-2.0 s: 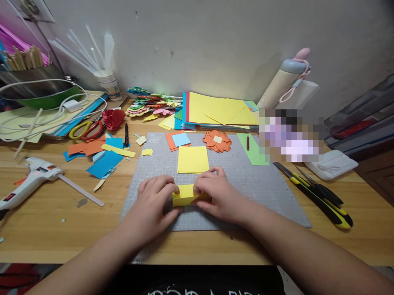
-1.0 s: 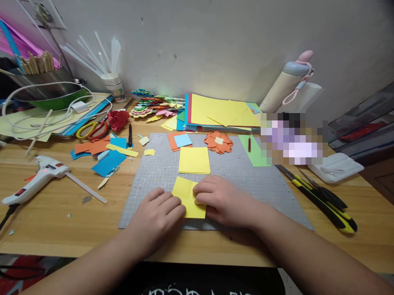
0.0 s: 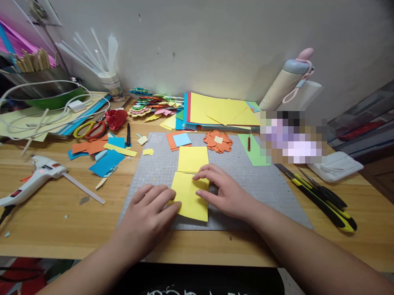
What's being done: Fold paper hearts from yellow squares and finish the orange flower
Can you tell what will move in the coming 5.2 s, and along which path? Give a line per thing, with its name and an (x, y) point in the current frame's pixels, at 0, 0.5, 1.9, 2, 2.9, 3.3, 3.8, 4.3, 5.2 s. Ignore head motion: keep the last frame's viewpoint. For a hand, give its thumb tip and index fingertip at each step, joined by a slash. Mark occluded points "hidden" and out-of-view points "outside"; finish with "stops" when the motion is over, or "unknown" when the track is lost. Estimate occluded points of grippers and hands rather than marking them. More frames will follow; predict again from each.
left hand: (172, 205)/(180, 208) (180, 205)/(178, 211) (174, 212)/(189, 199) (175, 212)/(188, 198) (181, 208)/(189, 199) (179, 208)/(189, 198) (180, 208)/(189, 197) (182, 208)/(185, 206) (180, 202)/(173, 197)
right hand: (200, 191)/(196, 182) (197, 203)/(201, 211) (202, 192)/(205, 199) (202, 193)/(206, 198) (192, 214)/(189, 212) (211, 214)/(207, 213) (204, 218)/(192, 206) (205, 217)/(189, 201) (201, 206)/(194, 206)

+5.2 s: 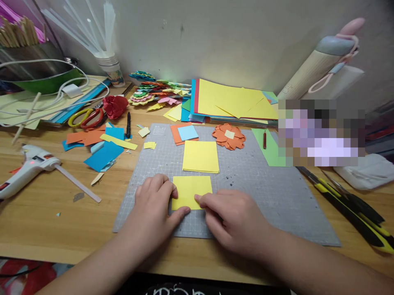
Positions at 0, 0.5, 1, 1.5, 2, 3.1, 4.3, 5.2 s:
left hand: (184, 205)/(176, 199) (179, 196)/(174, 202) (178, 198)/(174, 201) (181, 204)/(198, 204) (181, 205)/(199, 203) (180, 203)/(198, 206) (188, 217)/(200, 216) (153, 208)/(157, 223)
right hand: (209, 212)/(200, 210) (206, 206)/(199, 208) (211, 197)/(216, 200) (212, 193)/(214, 200) (211, 194)/(213, 198) (211, 220)/(198, 215) (229, 227)/(204, 210) (229, 226)/(207, 212)

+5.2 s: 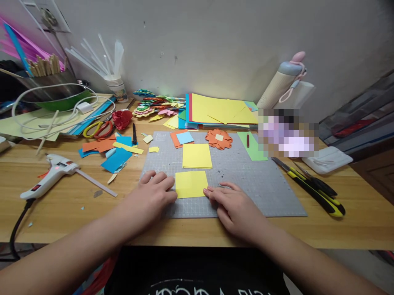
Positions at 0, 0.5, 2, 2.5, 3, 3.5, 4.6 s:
yellow paper square being folded: (191, 184) (198, 183) (200, 181) stops
left hand: (162, 196)/(166, 207) (193, 198)/(192, 189) (183, 169)/(183, 160) (197, 193)/(200, 197) (198, 194)/(201, 197) (192, 204)/(204, 196) (196, 202)/(201, 198)
right hand: (222, 206)/(204, 197) (211, 195)/(205, 183) (213, 196)/(202, 196) (213, 190)/(213, 197) (211, 186)/(216, 192) stops

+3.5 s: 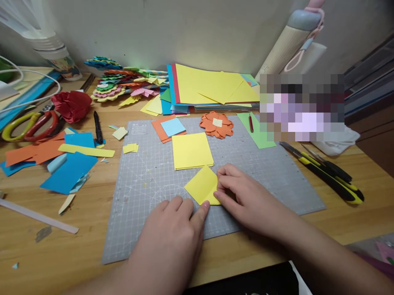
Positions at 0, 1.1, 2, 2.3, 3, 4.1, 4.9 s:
left hand: (195, 222)/(207, 206) (200, 221)/(205, 210) (204, 220)/(209, 204) (203, 216)/(209, 201) (203, 211)/(211, 201) (189, 198)/(210, 202) (207, 203)/(204, 207)
right hand: (218, 190)/(222, 200) (217, 190)/(226, 199) (216, 190)/(226, 199) (220, 192)/(217, 191) (243, 213)/(237, 218) (212, 223)/(197, 211) (215, 209)/(215, 206)

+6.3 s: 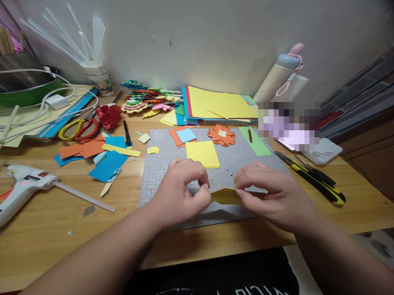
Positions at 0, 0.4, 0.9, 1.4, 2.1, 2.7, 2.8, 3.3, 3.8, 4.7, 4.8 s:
yellow paper square being folded: (224, 196) (221, 192) (215, 176) (211, 179) (207, 185) (207, 183) stops
left hand: (204, 189)/(207, 196) (215, 188)/(214, 196) (212, 188)/(211, 196) (208, 192)/(207, 198) (202, 202)/(206, 210) (208, 192)/(201, 198) (206, 189)/(197, 193) (203, 187)/(197, 190) (201, 184)/(194, 188) (205, 185)/(197, 184) (206, 189)/(196, 188)
right hand: (236, 189)/(241, 200) (231, 189)/(233, 199) (231, 175)/(228, 190) (214, 178)/(225, 188) (226, 202)/(211, 199) (228, 203)/(213, 201) (229, 203)/(213, 200) (228, 206)/(211, 199) stops

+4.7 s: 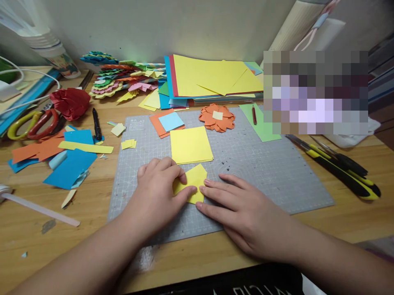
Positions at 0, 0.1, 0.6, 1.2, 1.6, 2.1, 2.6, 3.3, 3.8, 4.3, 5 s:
left hand: (192, 187)/(182, 186) (193, 192)/(181, 191) (191, 191)/(181, 197) (190, 191)/(176, 196) (188, 189)/(177, 195) (191, 184)/(182, 186) (192, 186)/(182, 188) (191, 185)/(182, 187) (190, 185)/(181, 187) (192, 186)/(182, 188) (194, 195)/(189, 187)
right hand: (222, 217)/(197, 208) (221, 218)/(197, 208) (228, 215)/(202, 208) (220, 218)/(194, 206) (219, 216)/(194, 206) (212, 220)/(195, 210) (205, 222)/(194, 211) (207, 222)/(194, 211) (188, 218)/(185, 209) (209, 224)/(194, 210) (199, 208)/(203, 201)

